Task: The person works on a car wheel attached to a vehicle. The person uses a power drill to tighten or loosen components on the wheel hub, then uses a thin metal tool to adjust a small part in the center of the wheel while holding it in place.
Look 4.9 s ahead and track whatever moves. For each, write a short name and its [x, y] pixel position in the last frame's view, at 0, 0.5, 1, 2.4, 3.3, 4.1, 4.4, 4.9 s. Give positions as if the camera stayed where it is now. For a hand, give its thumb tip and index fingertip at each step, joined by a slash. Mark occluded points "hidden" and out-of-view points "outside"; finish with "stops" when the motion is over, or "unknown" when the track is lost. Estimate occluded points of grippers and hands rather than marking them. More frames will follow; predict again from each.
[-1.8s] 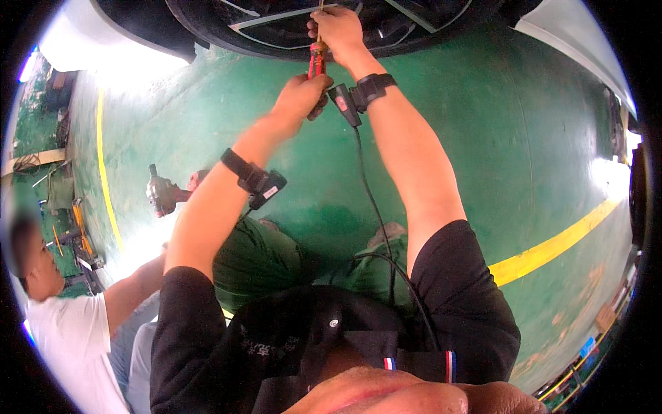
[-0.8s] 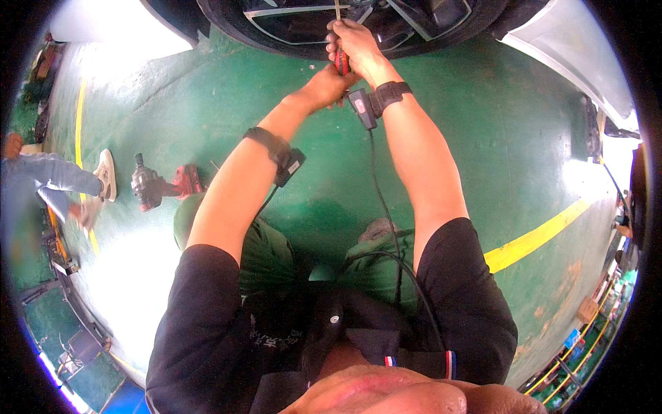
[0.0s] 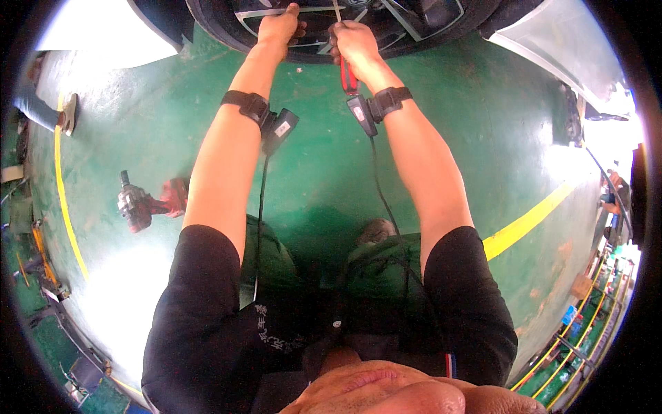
red and black handled screwdriver: [344, 60] [336, 72] [351, 78] [353, 22] [350, 69] [337, 70] [329, 71] [322, 76]
right hand: [333, 25]/[328, 34] [331, 23]/[335, 31] [337, 25]/[339, 30] [351, 21]/[355, 22] [336, 24]/[329, 32] [329, 20]/[328, 30] [322, 20]/[321, 29] [319, 23]/[313, 32]

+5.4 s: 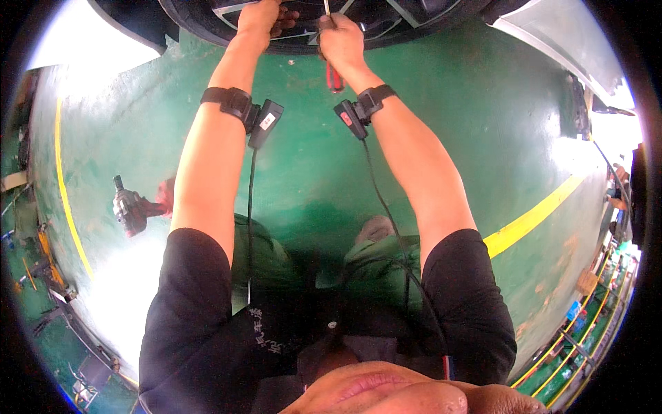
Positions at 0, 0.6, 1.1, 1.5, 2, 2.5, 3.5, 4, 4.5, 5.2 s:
red and black handled screwdriver: [333, 68] [334, 8] [339, 6] [346, 53] [346, 63] [337, 2] [329, 57] [333, 65] [331, 8] [336, 10]
left hand: outside/[286, 5] outside outside outside [299, 1]/outside [305, 4]/outside [295, 19]/outside [296, 20]/outside [302, 9]/outside outside
right hand: [321, 16]/[320, 24] [329, 13]/[334, 13] [337, 10]/[337, 8] [323, 17]/[319, 20] [324, 16]/[326, 18] [336, 13]/[342, 14] [314, 12]/[307, 21] [313, 15]/[313, 24] [326, 12]/[330, 16] [332, 11]/[337, 14]

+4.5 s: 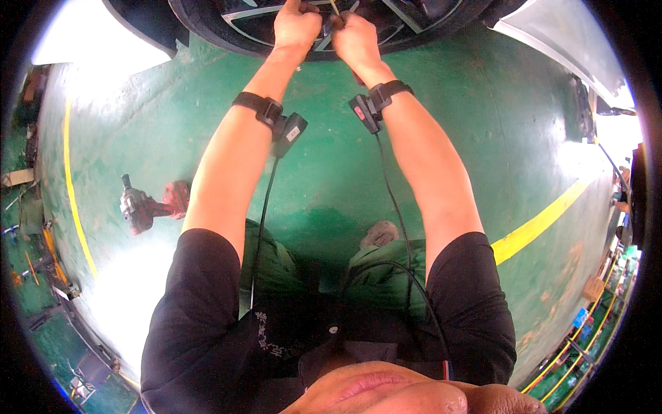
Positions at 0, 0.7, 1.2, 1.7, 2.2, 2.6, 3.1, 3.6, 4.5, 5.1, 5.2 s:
red and black handled screwdriver: [337, 14] [342, 17] [369, 62] [347, 47] [341, 52] [342, 56] [344, 55] [350, 62] [348, 54] [337, 49] [336, 49]
left hand: [309, 16]/outside [319, 1]/outside outside outside/[291, 1] outside [287, 1]/outside [289, 6]/outside [291, 17]/outside stops
right hand: [333, 19]/[337, 23] [339, 18]/[343, 21] [348, 13]/[347, 19] outside/[327, 9] outside/[326, 11] outside/[327, 14] [334, 6]/[328, 14] [343, 7]/[342, 17] [339, 8]/[335, 20] outside/[326, 6] outside/[326, 6]

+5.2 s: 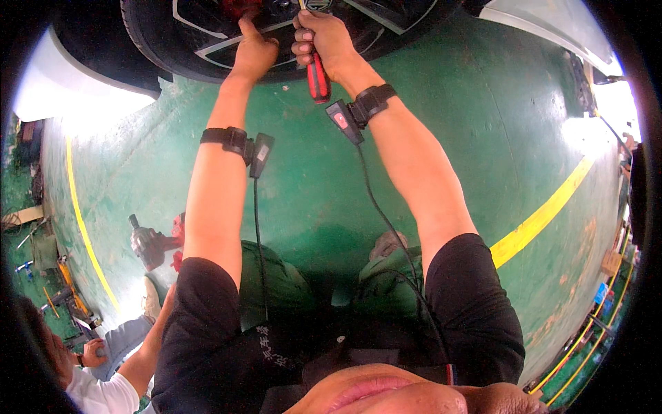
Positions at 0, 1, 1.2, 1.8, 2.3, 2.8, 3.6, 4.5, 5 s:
red and black handled screwdriver: [314, 68] [315, 74] [317, 76] [321, 16] [326, 79] [335, 79] [328, 68] [338, 77] [320, 21]
left hand: [271, 41]/[249, 16] [268, 37]/[244, 15] [266, 40]/[243, 19] [266, 40]/[244, 14] [267, 40]/[242, 16] [268, 41]/[244, 18] [289, 11]/outside [287, 6]/outside outside
right hand: [301, 13]/[296, 25] [301, 21]/[296, 35] [304, 19]/[300, 35] [316, 20]/[318, 20] [312, 17]/[314, 21] [316, 22]/[319, 31] [309, 27]/[304, 33] [316, 29]/[312, 29] [321, 31]/[324, 29]

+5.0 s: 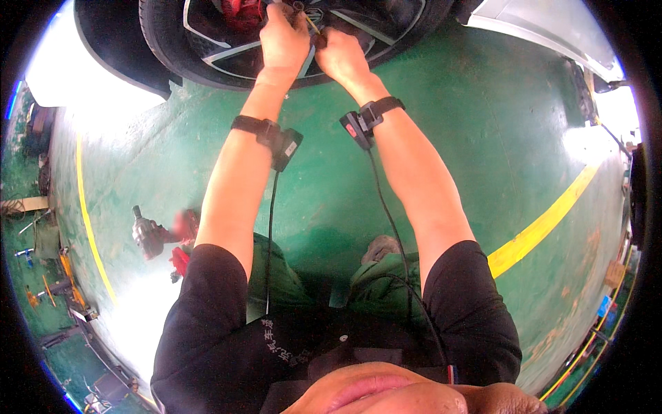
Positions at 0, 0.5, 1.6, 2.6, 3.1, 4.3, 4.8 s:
red and black handled screwdriver: [317, 33] [319, 34] [346, 68] [357, 82] [363, 84] [354, 84] [340, 84]
left hand: [303, 13]/[286, 7] [302, 11]/[299, 14] [277, 18]/[284, 21] [277, 20]/[280, 24] [279, 20]/[284, 24] [282, 18]/[285, 27] [283, 20]/[286, 21]
right hand: [317, 42]/[321, 41] [324, 44]/[328, 41] [330, 21]/[327, 35] [335, 28]/[339, 41] [343, 28]/[348, 38] [336, 29]/[334, 44] [327, 31]/[326, 48]

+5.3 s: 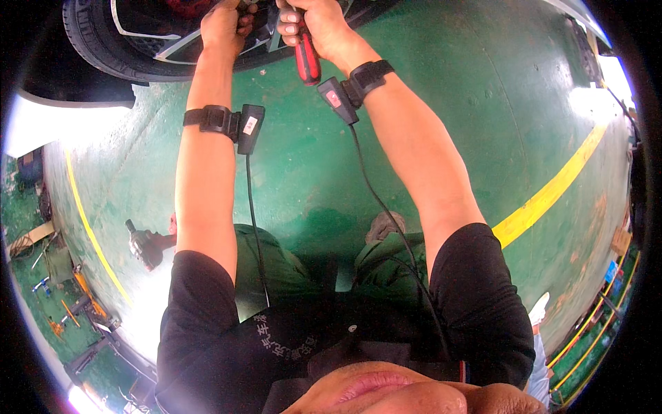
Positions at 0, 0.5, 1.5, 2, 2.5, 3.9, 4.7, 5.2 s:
red and black handled screwdriver: [305, 52] [299, 42] [319, 58] [320, 62] hidden hidden [343, 39] hidden
right hand: outside/[285, 5] outside outside outside outside outside outside/[307, 4] outside

